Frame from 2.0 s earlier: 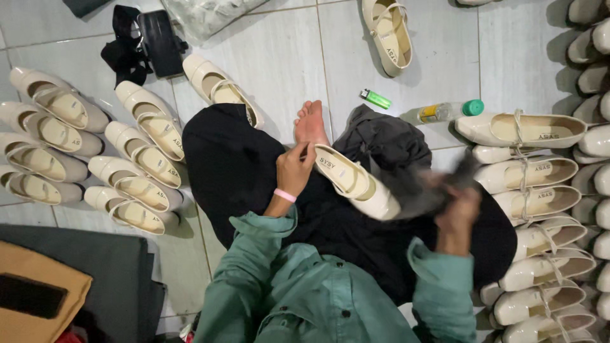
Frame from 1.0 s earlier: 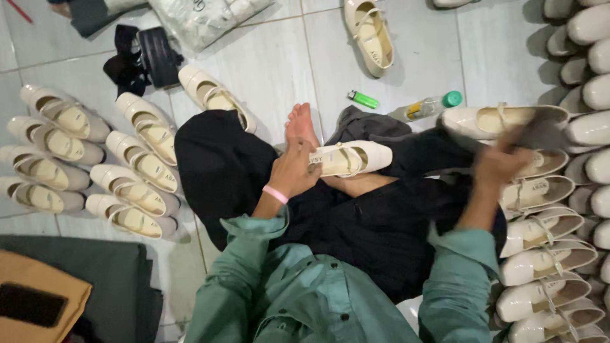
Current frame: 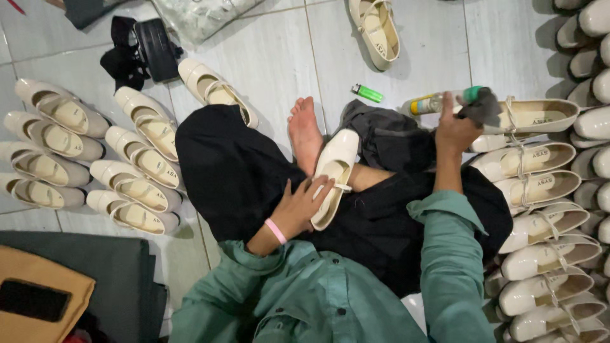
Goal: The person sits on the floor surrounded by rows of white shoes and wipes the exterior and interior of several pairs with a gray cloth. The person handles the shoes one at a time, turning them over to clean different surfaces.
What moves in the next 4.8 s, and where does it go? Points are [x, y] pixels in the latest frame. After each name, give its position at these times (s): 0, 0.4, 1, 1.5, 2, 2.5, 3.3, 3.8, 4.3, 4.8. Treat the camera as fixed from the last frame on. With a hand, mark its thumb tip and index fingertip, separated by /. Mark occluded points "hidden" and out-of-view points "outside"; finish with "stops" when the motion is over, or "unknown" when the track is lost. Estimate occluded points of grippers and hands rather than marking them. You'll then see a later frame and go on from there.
cream strap shoe: [334, 177] [328, 155] [334, 147] [334, 144] [334, 156] [360, 172] [352, 172] [338, 179] stops
gray cloth: [393, 139] [399, 134] [397, 136] [392, 132] [391, 138] [403, 148] [394, 146] [378, 146] stops
small clear bottle with green cap: [442, 101] [487, 94] [500, 97] [441, 95] stops
left hand: [311, 230]/[332, 182] [328, 208]/[328, 174] [335, 189]/[336, 157] [326, 187]/[337, 162] [331, 196]/[337, 170] [339, 246]/[348, 201] [373, 248]/[358, 197] [343, 221]/[338, 190] [335, 229]/[336, 199] [338, 223]/[336, 196]
right hand: [447, 93]/[459, 101] [509, 102]/[492, 103] [504, 113]/[484, 106] [449, 86]/[451, 106] [367, 162]/[380, 168] [378, 193]/[395, 185] [367, 185]/[388, 191] [352, 178]/[356, 184] [346, 182]/[353, 187] [347, 181]/[351, 181]

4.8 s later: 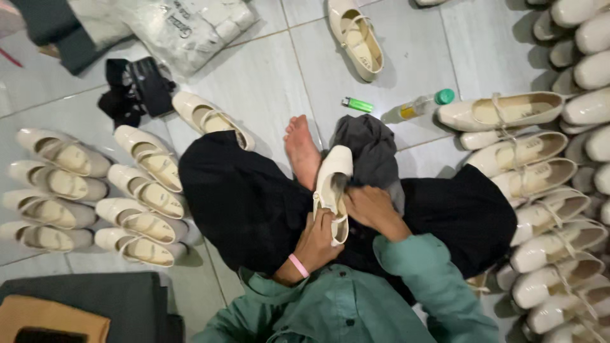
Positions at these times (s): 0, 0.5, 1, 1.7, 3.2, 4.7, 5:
cream strap shoe: [332, 193] [329, 195] [329, 192] [332, 198] [343, 212] stops
small clear bottle with green cap: [425, 104] [425, 104] [425, 104] [425, 104] [426, 107] [441, 87] [425, 95]
left hand: [341, 241]/[334, 214] [335, 242]/[332, 214] [337, 245]/[333, 217] [337, 244]/[333, 219] [364, 249]/[342, 212] [376, 253]/[354, 216] [363, 247]/[348, 212]
right hand: [345, 197]/[349, 197] [339, 197]/[344, 196] [342, 198]/[350, 198] [343, 202]/[346, 197] [427, 103]/[451, 102] [455, 78]/[460, 86] [429, 100]/[444, 101]

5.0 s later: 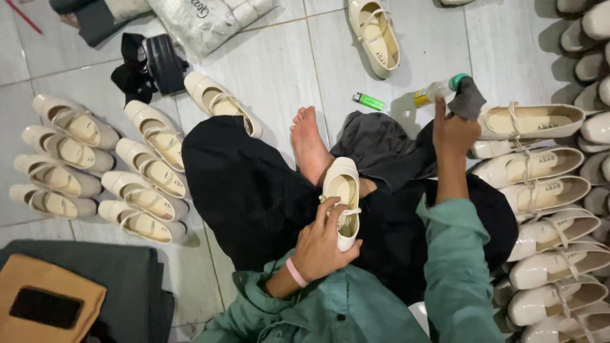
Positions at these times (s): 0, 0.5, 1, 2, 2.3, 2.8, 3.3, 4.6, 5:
cream strap shoe: [341, 202] [332, 194] [327, 196] [325, 209] [325, 211] [334, 207] [359, 190] [363, 195] [377, 195]
gray cloth: [383, 150] [375, 155] [373, 157] [374, 158] [370, 156] [375, 156] [393, 147] [410, 146] [408, 131]
small clear bottle with green cap: [439, 91] [437, 74] stops
left hand: [358, 243]/[345, 207] [343, 250]/[342, 221] [341, 253]/[340, 228] [347, 158]/[341, 163] [345, 160]/[340, 163] [338, 171]/[345, 153] [353, 126]/[370, 114] [354, 132]/[336, 103] [359, 133]/[330, 100]
right hand: [443, 97]/[459, 99] [340, 191]/[349, 194] [336, 197]/[342, 197] [335, 208]/[340, 207] [332, 204]/[337, 201] [337, 207]/[339, 197] [364, 180]/[370, 187] [374, 187]/[387, 187] [377, 185]/[383, 175]

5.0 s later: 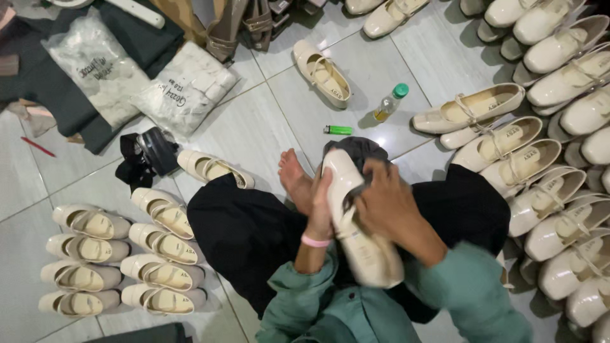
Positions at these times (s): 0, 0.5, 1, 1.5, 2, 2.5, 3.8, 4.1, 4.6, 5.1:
cream strap shoe: [355, 218] [335, 216] [324, 225] [342, 217] [331, 226] [331, 221] [327, 224] [324, 222] [330, 226] [325, 212]
gray cloth: [362, 157] [385, 185] [379, 182] [363, 168] [358, 169] [362, 177] [364, 184] [373, 187] [358, 176] [366, 154]
left hand: [322, 168]/[294, 150] [301, 160]/[332, 151] [294, 163]/[338, 160] [322, 172]/[323, 150] [313, 170]/[319, 153] [314, 171]/[337, 155] [300, 173]/[323, 155] [294, 173]/[320, 153] [305, 177]/[320, 157] [297, 168]/[320, 147]
right hand: [351, 208]/[356, 199] [431, 186]/[415, 195] [403, 200]/[399, 205] [351, 213]/[358, 210] [346, 225]/[348, 217] [357, 241]/[357, 235] [376, 232]/[375, 228] [424, 201]/[425, 204] [349, 225]/[359, 229] [403, 136]/[417, 120]

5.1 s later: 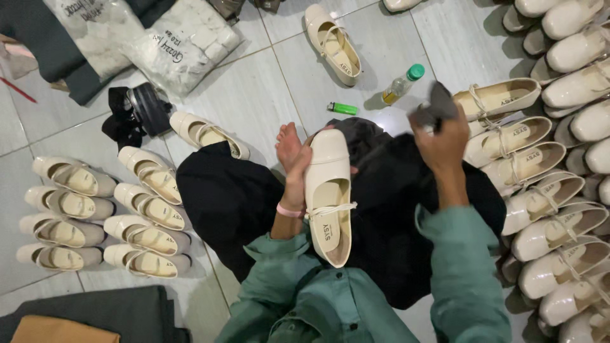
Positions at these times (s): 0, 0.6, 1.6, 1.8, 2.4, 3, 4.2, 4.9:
cream strap shoe: [329, 196] [341, 178] [334, 164] [330, 165] [347, 163] [353, 168] [356, 173] [382, 169]
gray cloth: [376, 141] [384, 157] [390, 151] [389, 152] [375, 162] [368, 155] [387, 157] [359, 144]
small clear bottle with green cap: [401, 85] [418, 102] [426, 94] [414, 101] [420, 94] stops
left hand: [304, 148]/[331, 128] [344, 167]/[325, 146] [336, 185]/[303, 126] [331, 188]/[294, 131] [347, 191]/[319, 138] [348, 197]/[324, 139] [353, 197]/[328, 141] [382, 230]/[366, 164]
right hand: [418, 125]/[435, 109] [424, 89]/[437, 94] [434, 88]/[436, 100] [422, 109]/[434, 113] [363, 179]/[361, 166] [362, 175]/[372, 169] [393, 181]/[385, 169] [391, 170]/[378, 158]

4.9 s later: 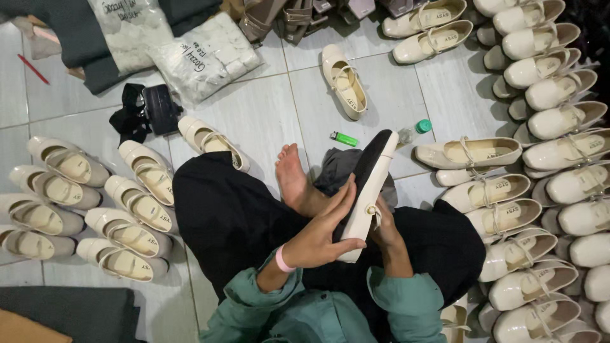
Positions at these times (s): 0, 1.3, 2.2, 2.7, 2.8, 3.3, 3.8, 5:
cream strap shoe: [366, 195] [350, 183] [335, 192] [330, 186] [332, 188] [258, 164] [241, 133] [255, 131]
gray cloth: [345, 171] [378, 191] [386, 177] [377, 172] [375, 171] [337, 185] [322, 184] [346, 186]
cream strap shoe: [213, 143] [213, 143] [213, 143] [213, 143] [213, 143] [213, 143] [213, 143] [226, 130]
left hand: [363, 248]/[354, 183] [331, 217]/[330, 178] [304, 200]/[337, 207] [306, 204]/[335, 200] [310, 204]/[336, 198] [252, 186]/[243, 162] [233, 143]/[221, 138] [240, 156]/[233, 143]
right hand: [372, 200]/[361, 188] [384, 209]/[371, 180] [352, 201]/[376, 167] [351, 198]/[373, 164] [349, 194]/[371, 164] [339, 196]/[345, 189] [302, 191]/[314, 189] [364, 195]/[372, 197]

